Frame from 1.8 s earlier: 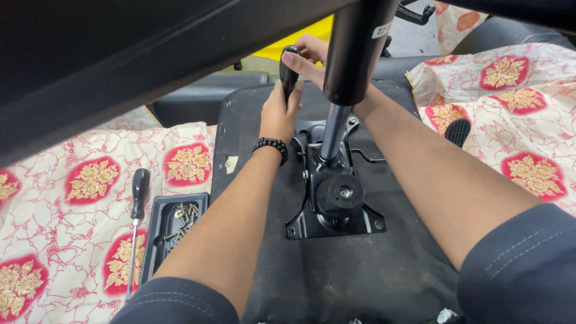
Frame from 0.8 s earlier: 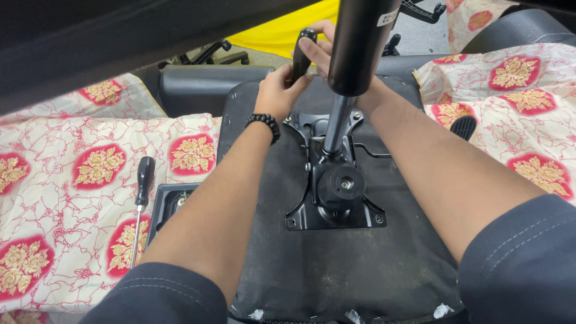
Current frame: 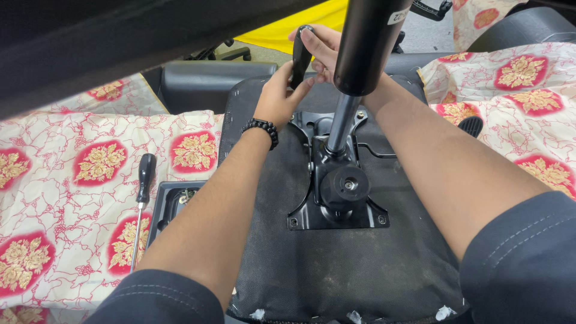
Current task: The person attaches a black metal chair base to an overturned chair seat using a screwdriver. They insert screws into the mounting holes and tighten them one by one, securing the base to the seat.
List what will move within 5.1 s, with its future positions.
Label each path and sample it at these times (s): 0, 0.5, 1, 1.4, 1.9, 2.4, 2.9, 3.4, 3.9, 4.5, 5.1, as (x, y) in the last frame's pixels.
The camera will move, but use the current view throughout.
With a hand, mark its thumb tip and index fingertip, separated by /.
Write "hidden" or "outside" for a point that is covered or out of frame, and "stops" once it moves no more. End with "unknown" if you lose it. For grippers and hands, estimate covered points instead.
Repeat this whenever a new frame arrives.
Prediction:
left hand: (312, 83)/(300, 68) (310, 84)/(290, 86) (307, 84)/(290, 78) (304, 83)/(294, 79) (307, 80)/(291, 71) (306, 88)/(292, 79) (306, 90)/(294, 80) (308, 90)/(301, 72) (307, 85)/(286, 84) (307, 85)/(287, 84) (307, 96)/(292, 90)
right hand: (307, 32)/(294, 43) (304, 36)/(293, 42) (299, 27)/(295, 39) (307, 24)/(289, 48) (299, 29)/(284, 43) (310, 29)/(304, 42) (314, 25)/(297, 54) (303, 24)/(298, 45) (295, 27)/(289, 41) (301, 22)/(297, 40) (309, 31)/(297, 56)

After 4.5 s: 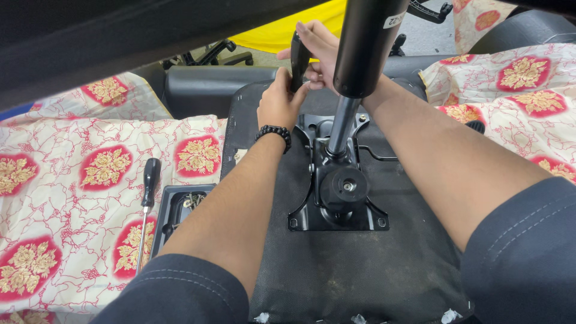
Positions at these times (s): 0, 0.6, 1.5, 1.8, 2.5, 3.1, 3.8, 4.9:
left hand: (310, 86)/(290, 86) (310, 97)/(295, 91) (314, 90)/(294, 89) (311, 87)/(302, 80) (311, 89)/(300, 77) (313, 89)/(295, 89) (304, 104)/(298, 103) (299, 113)/(292, 115)
right hand: (303, 24)/(300, 42) (312, 33)/(300, 58) (312, 31)/(309, 47) (319, 22)/(298, 60) (307, 31)/(296, 56) (315, 26)/(299, 54) (306, 29)/(314, 40) (306, 31)/(296, 56)

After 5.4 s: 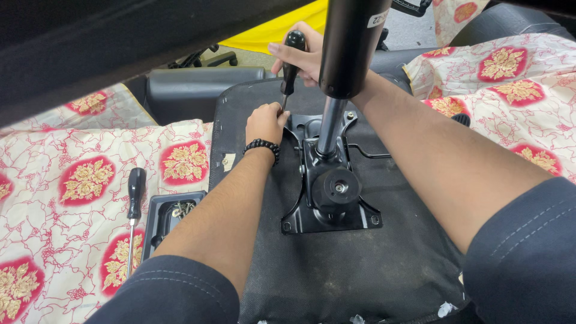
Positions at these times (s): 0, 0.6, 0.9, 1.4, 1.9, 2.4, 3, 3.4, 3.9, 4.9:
left hand: (287, 113)/(281, 116) (282, 120)/(280, 117) (278, 119)/(279, 115) (276, 120)/(279, 116) (276, 119)/(278, 115) (277, 118)/(280, 113) (275, 118)/(278, 112) (288, 107)/(283, 109) (277, 105)/(278, 91) (293, 95)/(281, 98)
right hand: (276, 49)/(286, 47) (280, 70)/(274, 67) (278, 59)/(290, 48) (289, 81)/(286, 76) (282, 32)/(283, 54) (288, 30)/(289, 41) (276, 29)/(273, 64) (279, 18)/(268, 50) (279, 31)/(272, 56) (291, 29)/(284, 59)

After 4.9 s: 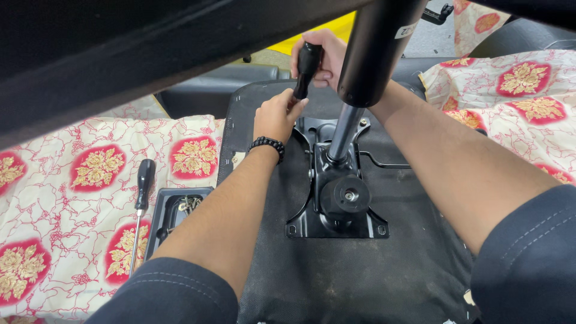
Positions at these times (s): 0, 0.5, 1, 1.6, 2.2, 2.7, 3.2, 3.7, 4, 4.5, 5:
black-handled screwdriver: (302, 84) (299, 77) (298, 74) (281, 73) (292, 58) (294, 87) (299, 81) stops
left hand: (307, 101)/(295, 103) (316, 78)/(314, 67) (311, 64)/(299, 53) (297, 65)/(287, 66) (310, 82)/(297, 65) (310, 85)/(294, 60) (308, 92)/(297, 84) (305, 93)/(301, 80) (307, 95)/(297, 91) (307, 98)/(301, 88) (309, 97)/(295, 92)
right hand: (310, 36)/(301, 65) (297, 32)/(288, 46) (295, 32)/(288, 40) (374, 167)/(386, 187) (270, 91)/(284, 59) (289, 73)/(304, 66) (274, 61)/(302, 55) (295, 71)/(308, 61) (274, 59)/(305, 56) (302, 82)/(306, 66) (291, 70)/(311, 56)

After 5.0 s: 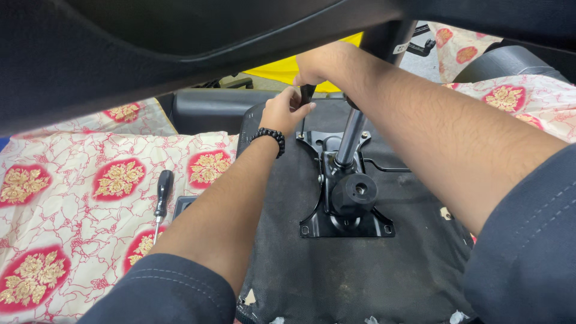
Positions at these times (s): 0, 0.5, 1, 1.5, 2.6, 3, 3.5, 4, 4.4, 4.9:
left hand: (312, 107)/(299, 104) (317, 108)/(310, 98) (315, 106)/(311, 93) (318, 106)/(307, 98) (314, 109)/(305, 104) (315, 109)/(304, 104) (307, 112)/(301, 106) (309, 113)/(299, 111) (303, 114)/(300, 112) (296, 129)/(298, 125)
right hand: (296, 85)/(313, 73) (293, 81)/(315, 70) (302, 97)/(305, 81) (303, 88)/(316, 81) (304, 94)/(301, 69) (295, 81)/(318, 75) (302, 94)/(297, 69) (301, 93)/(294, 67) (285, 68)/(299, 59) (299, 86)/(302, 67)

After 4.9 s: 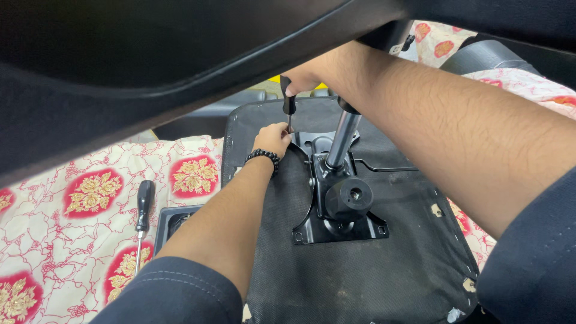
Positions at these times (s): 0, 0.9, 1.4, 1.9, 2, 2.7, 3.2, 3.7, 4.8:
black-handled screwdriver: (289, 103) (297, 105) (301, 104) (292, 104) (294, 104) (297, 101) (303, 102) (295, 97) (298, 94)
left hand: (289, 135)/(291, 130) (289, 139)/(287, 135) (290, 138)/(287, 134) (287, 138)/(285, 135) (287, 138)/(285, 136) (285, 136)/(287, 132) (278, 140)/(283, 128) stops
right hand: (292, 92)/(294, 72) (294, 93)/(285, 68) (288, 85)/(307, 77) (296, 95)/(297, 85) (289, 94)/(299, 81) (314, 91)/(299, 85) (311, 98)/(320, 80) (289, 85)/(295, 76) (306, 95)/(307, 81)

